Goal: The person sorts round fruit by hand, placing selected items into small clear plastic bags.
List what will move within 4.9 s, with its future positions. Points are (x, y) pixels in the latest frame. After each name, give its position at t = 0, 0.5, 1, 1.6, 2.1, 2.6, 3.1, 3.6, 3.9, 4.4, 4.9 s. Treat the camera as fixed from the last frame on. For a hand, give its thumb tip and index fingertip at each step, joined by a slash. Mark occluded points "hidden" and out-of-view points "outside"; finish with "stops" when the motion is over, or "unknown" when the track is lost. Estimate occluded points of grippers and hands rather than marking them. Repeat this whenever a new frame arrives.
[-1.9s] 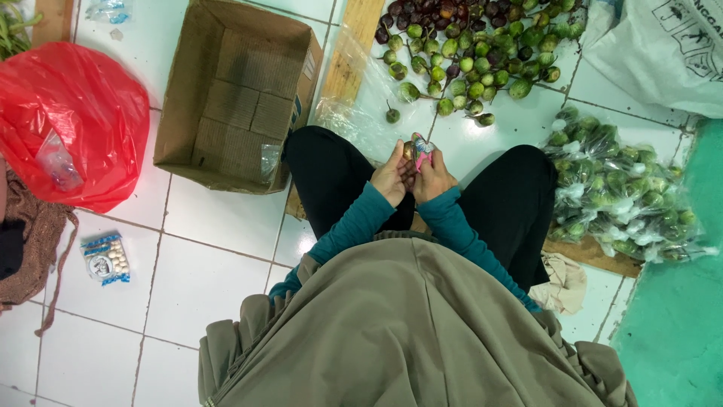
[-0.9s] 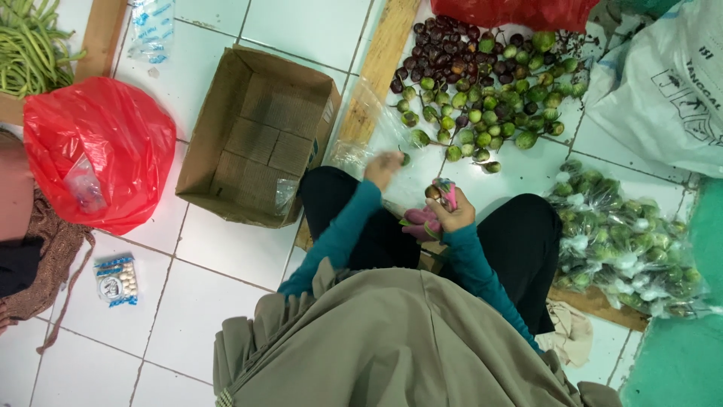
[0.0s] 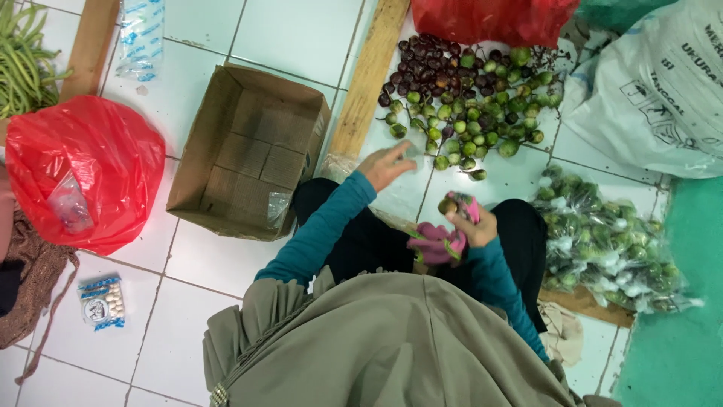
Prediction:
pink cloth: (443, 237) (437, 203) (433, 211) (407, 207) (419, 212) (438, 221) (418, 156) (480, 242) (473, 242) (480, 238) (472, 239)
small clear plastic bag: (404, 158) (410, 182) (409, 191) (389, 194) (393, 195) (404, 187) (390, 188) (384, 157) (420, 125) stops
brownish-green round fruit: (447, 207) (420, 172) (417, 179) (401, 186) (398, 184) (401, 175) hidden hidden hidden (396, 177) (396, 177)
bright green round fruit: hidden hidden hidden hidden (440, 160) (440, 160) (440, 160) (440, 160) (440, 160) (432, 163) (424, 182)
left hand: (407, 166)/(418, 164) (407, 184)/(419, 185) (406, 184)/(417, 187) (395, 196)/(401, 196) (387, 187)/(385, 186) (396, 181)/(397, 182) (384, 186)/(383, 186) (364, 155)/(377, 149) (435, 171)/(445, 167) (430, 173)/(426, 163) (427, 190)/(424, 171)
right hand: (446, 216)/(456, 208) (426, 172)/(433, 176) (428, 173)/(444, 161) (400, 179)/(410, 163) (420, 183)/(428, 169) (450, 189)/(463, 180) (408, 173)/(414, 155) (504, 211)/(514, 204) (506, 222)/(517, 216) (511, 218)/(516, 213) (502, 217)/(509, 213)

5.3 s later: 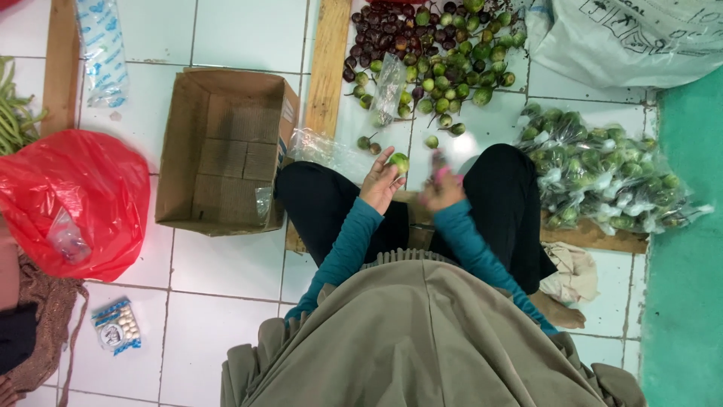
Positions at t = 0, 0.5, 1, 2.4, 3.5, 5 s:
pink cloth: (437, 175) (426, 201) (419, 204) (422, 202) (417, 201) (413, 206)
bright green round fruit: (398, 163) (402, 182) (410, 195) (394, 181) (407, 182) (406, 187)
left hand: (395, 168)/(393, 150) (405, 189)/(404, 172) (416, 203)/(410, 181) (394, 180)/(395, 173) (410, 179)/(408, 173) (408, 192)/(405, 174)
right hand: (423, 181)/(428, 175) (412, 214)/(416, 197) (416, 213)/(421, 195) (401, 214)/(403, 202) (416, 198)/(417, 195) (417, 200)/(417, 194)

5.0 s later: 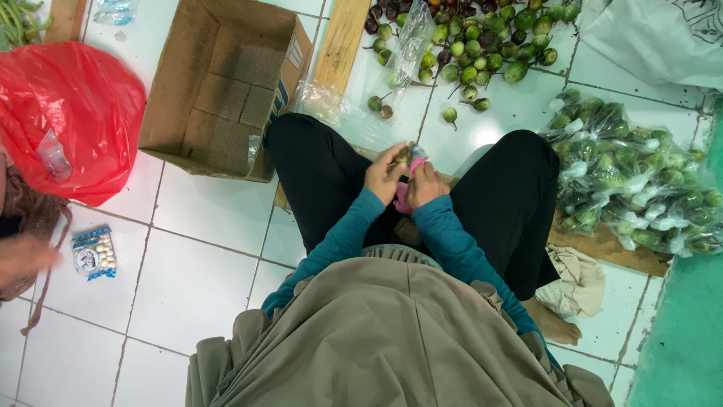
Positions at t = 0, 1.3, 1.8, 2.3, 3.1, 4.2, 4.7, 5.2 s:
bright green round fruit: (402, 156) (405, 157) (404, 161) (407, 160) (400, 161) (401, 158) (398, 162) (420, 152)
left hand: (403, 161)/(403, 141) (396, 158)/(405, 146) (404, 163)/(405, 141) (401, 160)/(407, 147) (401, 163)/(402, 142) (396, 162)/(396, 143) (393, 153)/(404, 150) (411, 146)/(415, 155)
right hand: (414, 175)/(416, 169) (415, 173)/(421, 166) (413, 176)/(417, 167) (416, 175)/(417, 159) (413, 180)/(412, 170) (415, 177)/(413, 179) (414, 176)/(410, 170) (414, 159)/(424, 150)

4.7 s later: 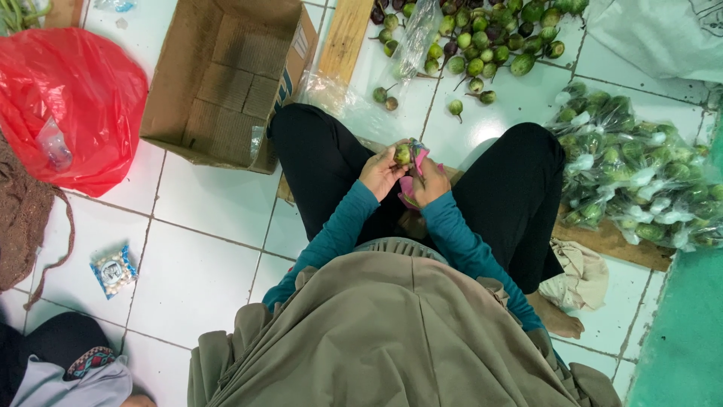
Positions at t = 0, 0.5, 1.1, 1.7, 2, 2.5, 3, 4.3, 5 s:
pink cloth: (412, 174) (444, 172) (468, 180) (453, 166) (452, 170) (418, 167) (369, 133) (396, 185) (396, 185)
small clear plastic bag: (416, 41) (416, 41) (416, 41) (416, 41) (420, 52) (401, 75) (390, 108) (405, 111) (415, 156)
bright green round fruit: (402, 155) (423, 145) (434, 147) (433, 144) (433, 147) (434, 142) (405, 89) hidden hidden
left hand: (397, 146)/(408, 143) (415, 139)/(418, 148) (431, 16)/outside (427, 13)/outside (418, 23)/outside (394, 85)/(396, 84) (392, 107)/(396, 103) (407, 106)/(414, 103) (413, 188)/(409, 172)
right hand: (417, 170)/(414, 163) (418, 152)/(428, 144) (429, 148)/(440, 142) (428, 144)/(442, 138) (427, 148)/(439, 143) (427, 146)/(433, 147) (393, 102)/(419, 81) (399, 122)/(408, 113) (444, 126)/(448, 124)

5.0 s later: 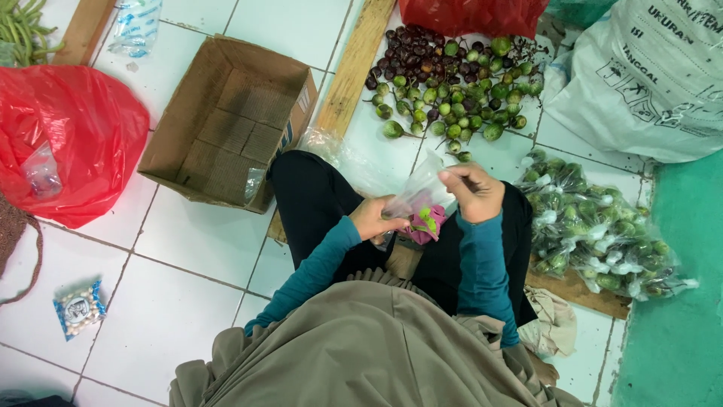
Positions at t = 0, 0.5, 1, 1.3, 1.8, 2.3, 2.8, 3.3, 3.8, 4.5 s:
small clear plastic bag: (416, 197) (414, 210) (411, 216) (413, 219) (410, 216) (400, 249) (408, 234) (397, 214) stops
left hand: (409, 226)/(405, 212) (404, 222)/(401, 220) (406, 233)/(415, 233) (413, 241)/(422, 241) (413, 232)/(412, 243) (405, 254)/(389, 257) (406, 226)/(412, 229) (392, 202)/(404, 195) (407, 218)/(401, 213) (389, 214)/(392, 209)
right hand: (440, 173)/(444, 171) (433, 178)/(439, 177) (420, 209)/(423, 201) (437, 212)/(449, 172) (463, 181)/(465, 176) (398, 251)/(394, 223) (424, 230)/(421, 243) (407, 209)/(404, 206) (402, 216)/(402, 213) (402, 219)/(405, 201)

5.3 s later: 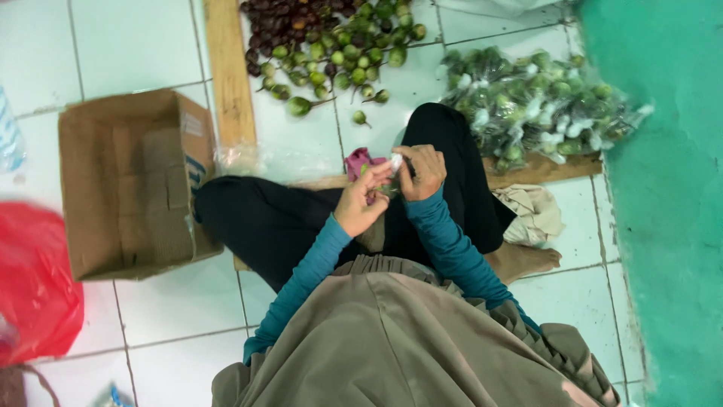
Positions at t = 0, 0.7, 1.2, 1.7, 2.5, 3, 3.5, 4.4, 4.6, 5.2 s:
pink cloth: (361, 166) (361, 166) (362, 176) (356, 170) (353, 155) (353, 155) (353, 155) (325, 169) (330, 172) (327, 183)
small clear plastic bag: (391, 172) (497, 144) hidden hidden hidden hidden hidden hidden hidden hidden
small green fruit with stem: hidden hidden (266, 83) (266, 83) (266, 83) (271, 81) (276, 80) (318, 159) (320, 159) (313, 168)
left hand: (386, 196)/(392, 162) (417, 189)/(422, 159) (345, 174)/(348, 159) (318, 157)/(320, 147) (285, 102)/(286, 98) (276, 78)/(267, 77) (272, 73)/(282, 75) (315, 158)/(313, 153) (323, 160)/(317, 149) (318, 169)/(312, 154)
right hand: (396, 157)/(395, 149) (495, 150)/(504, 135) (362, 162)/(369, 149) (360, 174)/(361, 159) (350, 167)/(354, 158) (344, 172)/(348, 158) (343, 164)/(346, 151) (317, 161)/(327, 139) (337, 146)/(330, 147) (323, 166)/(317, 162)

